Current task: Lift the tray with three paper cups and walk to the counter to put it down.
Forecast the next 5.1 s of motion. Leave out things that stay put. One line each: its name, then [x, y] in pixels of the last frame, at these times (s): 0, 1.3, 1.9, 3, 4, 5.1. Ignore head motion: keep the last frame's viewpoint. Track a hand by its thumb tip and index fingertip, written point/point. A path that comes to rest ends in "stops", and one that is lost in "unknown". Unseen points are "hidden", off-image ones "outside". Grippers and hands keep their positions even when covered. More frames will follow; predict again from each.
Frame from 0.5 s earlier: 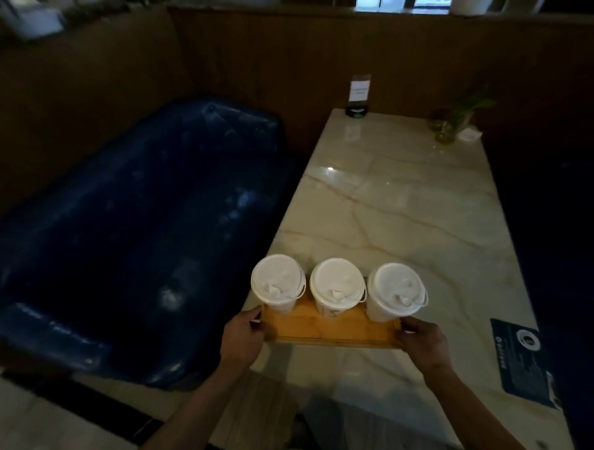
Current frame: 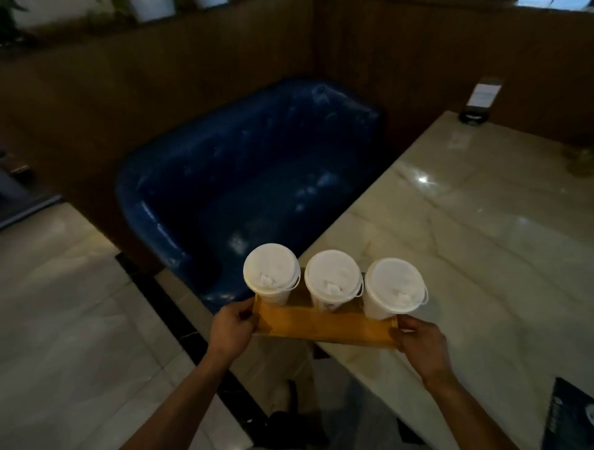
wooden tray with three paper cups: [326, 315] outside outside outside hidden hidden
left hand: [253, 320]/[270, 307] outside outside unknown
right hand: [393, 332]/[387, 321] [163, 421]/[164, 408] outside outside outside unknown

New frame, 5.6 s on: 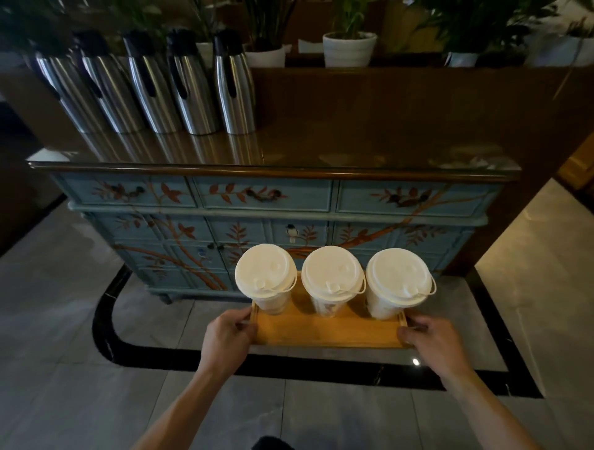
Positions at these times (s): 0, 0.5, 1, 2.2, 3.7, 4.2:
wooden tray with three paper cups: [329, 316] [332, 249] [313, 178] [330, 131] [329, 123] [329, 126]
left hand: [252, 329]/[267, 318] [265, 253]/[280, 239] [258, 184]/[269, 169] [289, 134]/[295, 127] [288, 130]/[296, 120] [287, 132]/[296, 126]
right hand: [397, 332]/[391, 315] [394, 266]/[387, 257] [366, 193]/[359, 181] [367, 134]/[369, 128] [362, 129]/[360, 119] [364, 129]/[358, 125]

